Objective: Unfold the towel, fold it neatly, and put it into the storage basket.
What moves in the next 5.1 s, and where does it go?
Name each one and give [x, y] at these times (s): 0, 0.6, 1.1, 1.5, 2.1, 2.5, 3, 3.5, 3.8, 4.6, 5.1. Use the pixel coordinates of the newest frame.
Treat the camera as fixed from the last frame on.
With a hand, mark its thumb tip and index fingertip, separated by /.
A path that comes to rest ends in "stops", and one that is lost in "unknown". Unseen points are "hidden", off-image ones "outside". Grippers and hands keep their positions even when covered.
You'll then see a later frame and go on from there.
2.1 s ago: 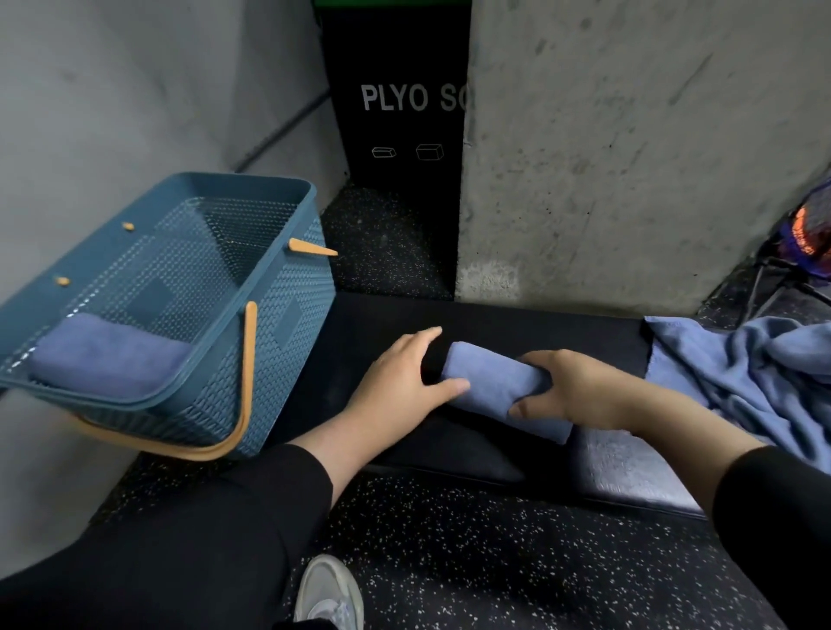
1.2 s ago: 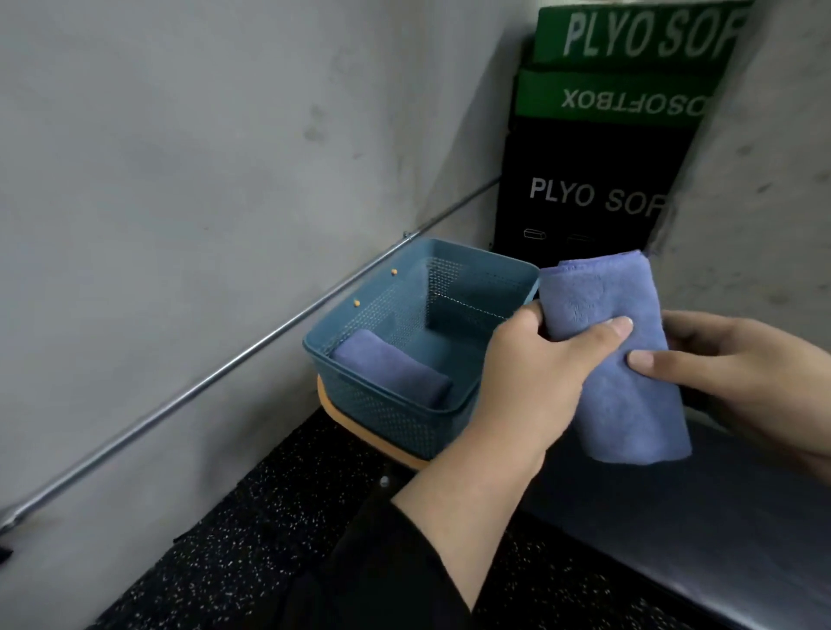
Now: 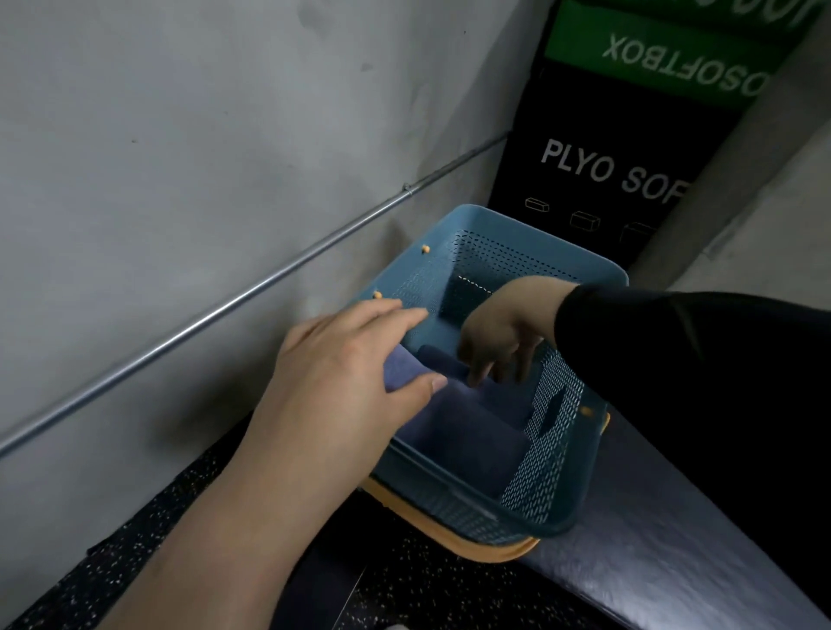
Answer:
left hand: [444, 369]/[424, 313] [451, 373]/[429, 303] [642, 330]/[618, 287] outside outside outside outside [751, 558]/[728, 505] [759, 572]/[734, 556] outside outside
right hand: [473, 384]/[476, 377] [447, 364]/[447, 361] [801, 151]/[758, 191] outside outside outside unknown

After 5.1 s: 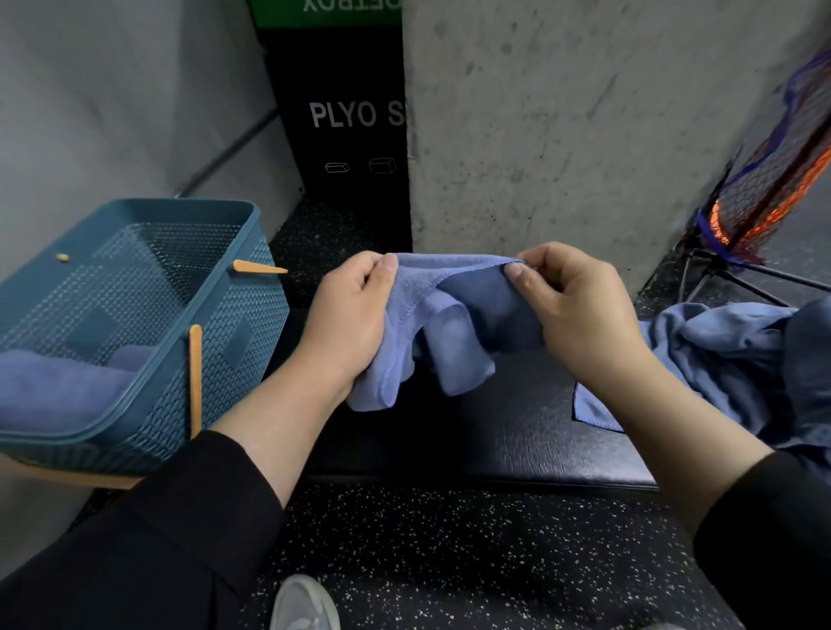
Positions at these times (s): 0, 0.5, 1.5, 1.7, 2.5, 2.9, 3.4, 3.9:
blue towel: [441, 318] [436, 392] [443, 399] [455, 400] [443, 380] [452, 380] [465, 398] [461, 396]
left hand: [389, 255]/[394, 290] [424, 280]/[445, 294] [300, 206]/[331, 252] [321, 255]/[329, 303] [419, 391]/[413, 369] [427, 392]/[425, 361] [394, 369]/[399, 339] [413, 380]/[415, 345]
right hand: [513, 262]/[514, 280] [499, 321]/[528, 334] [593, 314]/[591, 328] [636, 238]/[623, 272] [487, 359]/[495, 318] [473, 401]/[461, 378] [501, 370]/[507, 367] [497, 356]/[502, 327]

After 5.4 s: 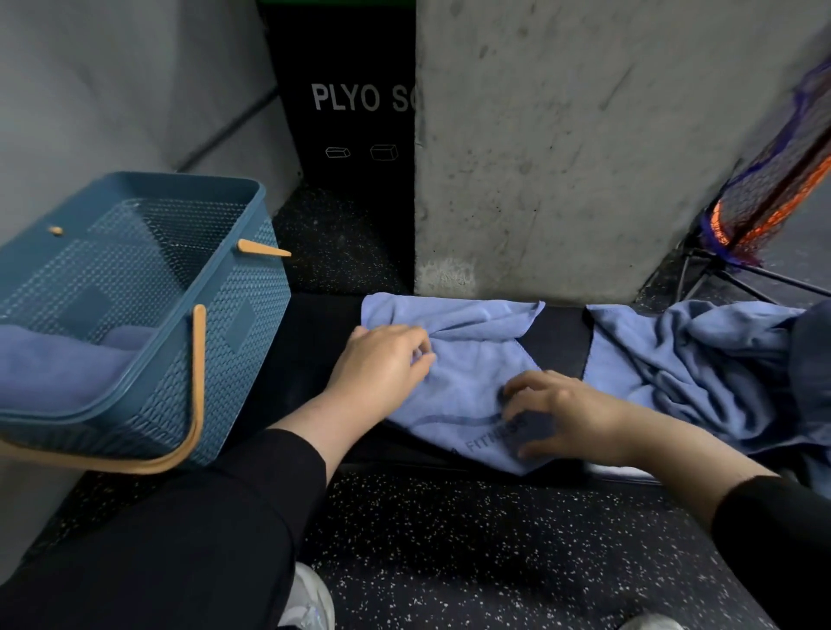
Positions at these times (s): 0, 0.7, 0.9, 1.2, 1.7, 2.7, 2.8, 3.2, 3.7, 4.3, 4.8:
blue towel: [461, 377] [456, 347] [464, 357] [457, 355] [457, 352] [453, 337] [455, 339] [469, 322] [494, 277] [479, 387] [471, 375]
left hand: [433, 352]/[426, 355] [509, 378]/[479, 387] [480, 342]/[472, 356] [477, 310]/[449, 335] [448, 329]/[456, 319] [378, 299]/[395, 285] [364, 293]/[383, 285] [354, 270]/[360, 284] [350, 259]/[360, 229] [383, 373]/[386, 389] [387, 378]/[394, 363]
right hand: [519, 454]/[504, 423] [503, 356]/[503, 373] [510, 341]/[511, 355] [475, 391]/[496, 323] [526, 331]/[508, 323] [533, 319]/[535, 311] [547, 311]/[551, 320] [587, 289]/[564, 300] [650, 265]/[626, 268] [560, 380]/[578, 410] [538, 318]/[549, 343]

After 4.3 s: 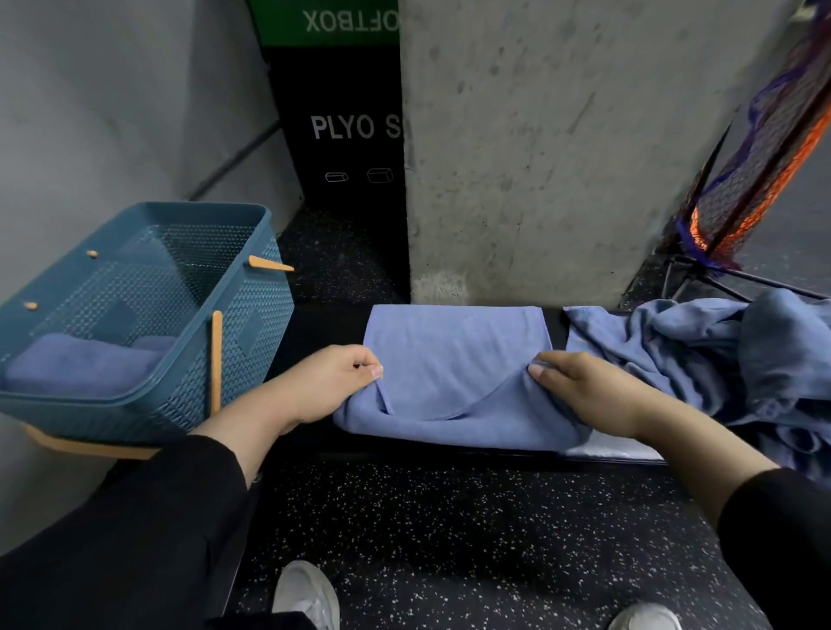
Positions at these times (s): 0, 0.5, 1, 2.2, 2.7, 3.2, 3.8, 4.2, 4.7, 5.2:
blue towel: [460, 377] [456, 370] [458, 363] [471, 383] [464, 372] [462, 424] [458, 407] [463, 410] [461, 402] [452, 374]
left hand: [376, 368]/[379, 382] [381, 376]/[387, 363] [388, 315]/[389, 323] [386, 339]/[380, 353] [386, 316]/[384, 328] [378, 359]/[372, 370] [366, 322]/[363, 340] [382, 322]/[378, 328] [377, 317]/[368, 331] [326, 263]/[305, 305]
right hand: [529, 367]/[546, 393] [514, 318]/[525, 340] [511, 333]/[513, 342] [538, 307]/[546, 336] [516, 318]/[527, 339] [518, 366]/[536, 387] [541, 329]/[552, 348] [529, 331]/[543, 337] [539, 335]/[541, 329] [572, 277]/[582, 283]

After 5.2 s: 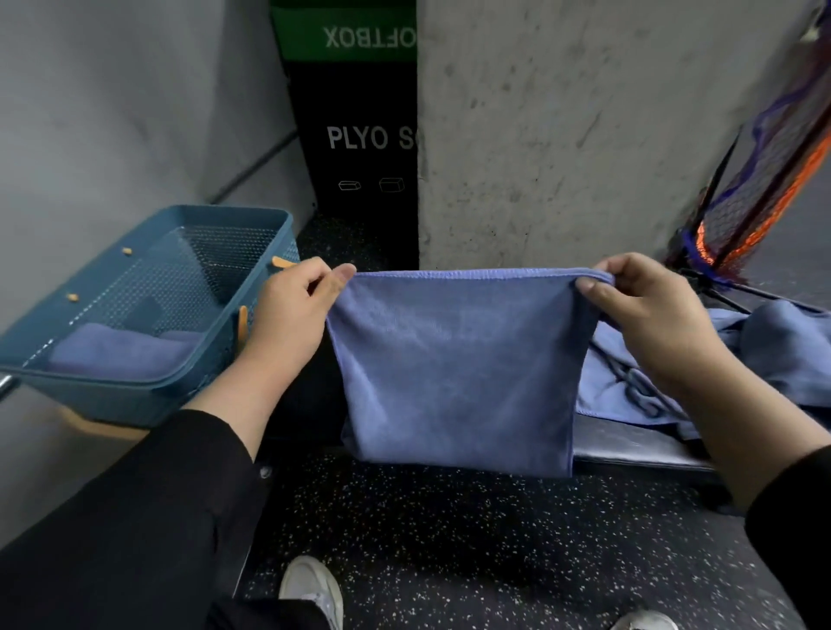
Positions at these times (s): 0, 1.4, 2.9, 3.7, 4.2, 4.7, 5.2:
blue towel: [462, 370] [455, 371] [457, 370] [464, 384] [463, 388] [456, 380] [451, 373]
left hand: [346, 264]/[326, 302] [367, 331]/[360, 333] [353, 411]/[351, 423] [370, 331]/[373, 334] [438, 375]/[447, 351] [415, 360]/[416, 340] [403, 381]/[406, 377]
right hand: [578, 282]/[588, 288] [473, 373]/[474, 348] [554, 428]/[550, 425] [552, 336]/[545, 341] [488, 370]/[486, 368] [492, 371]/[491, 370] [477, 370]/[483, 349]

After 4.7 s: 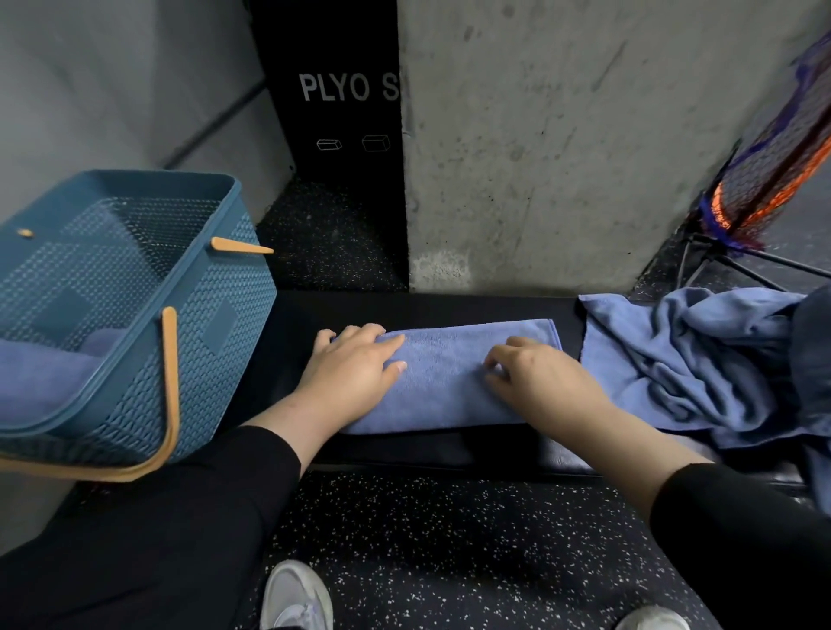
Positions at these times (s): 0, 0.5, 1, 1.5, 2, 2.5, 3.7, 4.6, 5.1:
blue towel: [449, 377] [443, 369] [448, 375] [449, 377] [453, 355] [455, 396] [461, 386] [464, 385] [455, 381]
left hand: [400, 356]/[401, 330] [387, 382]/[390, 376] [399, 406]/[404, 391] [410, 464]/[414, 424] [404, 419]/[394, 427] [411, 358]/[417, 358] [446, 374]/[437, 330] [433, 382]/[422, 373] [429, 369]/[433, 343]
right hand: [492, 369]/[490, 366] [474, 367]/[480, 340] [481, 407]/[471, 394] [495, 473]/[492, 460] [502, 404]/[514, 414] [505, 356]/[513, 376] [484, 383]/[477, 364] [495, 394]/[503, 372] [477, 368]/[479, 354]

